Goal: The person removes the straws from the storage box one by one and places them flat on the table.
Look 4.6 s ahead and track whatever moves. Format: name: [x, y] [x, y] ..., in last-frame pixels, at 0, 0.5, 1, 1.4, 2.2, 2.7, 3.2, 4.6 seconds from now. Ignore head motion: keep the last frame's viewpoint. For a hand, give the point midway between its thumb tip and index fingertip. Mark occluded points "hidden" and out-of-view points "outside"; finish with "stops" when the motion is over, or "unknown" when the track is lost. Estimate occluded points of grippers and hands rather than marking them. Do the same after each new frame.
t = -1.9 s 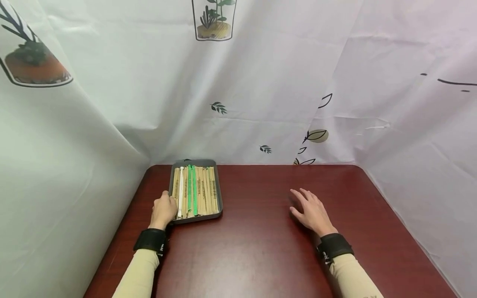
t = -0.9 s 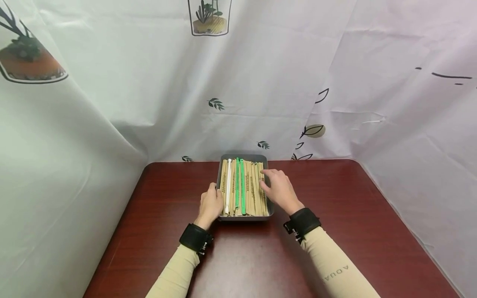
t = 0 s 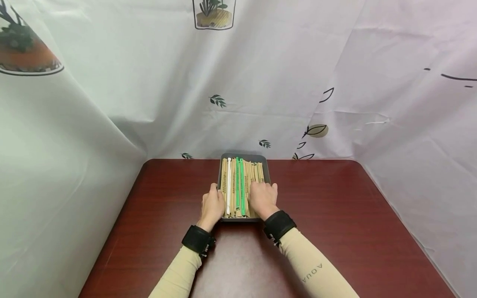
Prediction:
brown paper-wrapped straw: hidden hidden [282, 165] [322, 187] [330, 197] stops
right hand: [255, 196] [257, 189] [284, 172] [327, 192] [336, 204] [297, 170] [254, 188] [254, 190]

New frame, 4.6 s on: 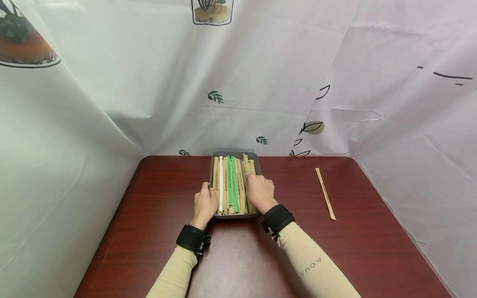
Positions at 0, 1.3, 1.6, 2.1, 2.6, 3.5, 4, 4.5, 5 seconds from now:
brown paper-wrapped straw: [249, 182] [322, 193] stops
right hand: [251, 186] [323, 193] [322, 193] [321, 191] [279, 156] [252, 184] [247, 185] stops

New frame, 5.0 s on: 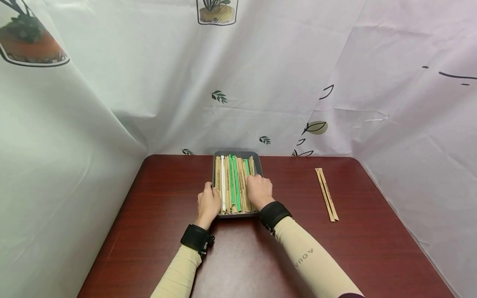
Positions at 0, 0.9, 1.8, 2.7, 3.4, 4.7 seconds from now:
brown paper-wrapped straw: hidden [256, 176] [320, 193] [322, 195] stops
right hand: [252, 188] [257, 176] [322, 190] [326, 194] [288, 159] [252, 187]

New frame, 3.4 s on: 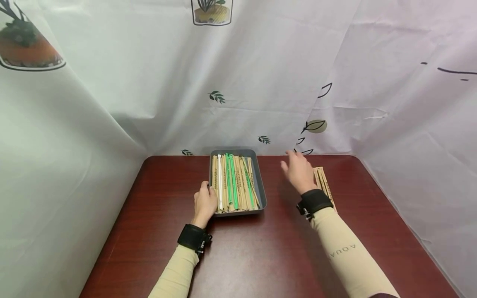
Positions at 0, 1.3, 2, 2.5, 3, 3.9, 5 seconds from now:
brown paper-wrapped straw: hidden hidden hidden [252, 173] [296, 170] [317, 193] hidden
right hand: [287, 157] [251, 186] [251, 187] [254, 172] [298, 170] [323, 193] [291, 164]

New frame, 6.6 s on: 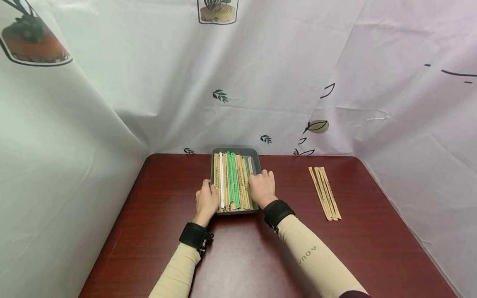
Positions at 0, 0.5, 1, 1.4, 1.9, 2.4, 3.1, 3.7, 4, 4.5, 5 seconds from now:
brown paper-wrapped straw: hidden hidden [251, 176] [276, 164] [305, 180] [316, 192] stops
right hand: [254, 188] [254, 188] [254, 178] [276, 163] [308, 180] [319, 192] [319, 189] [282, 159] [258, 163] [245, 176] [244, 186]

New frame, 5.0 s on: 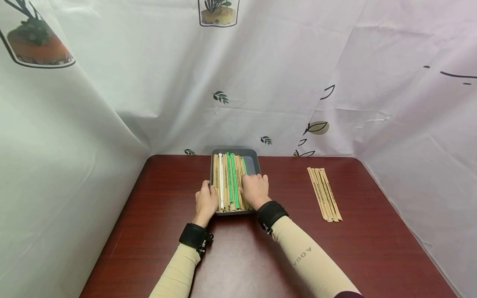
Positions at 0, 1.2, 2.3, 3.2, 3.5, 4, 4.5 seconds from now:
brown paper-wrapped straw: hidden hidden [264, 168] [312, 191] [315, 191] [315, 192] hidden
right hand: [245, 188] [246, 189] [264, 169] [314, 195] [316, 196] [316, 196] [301, 175]

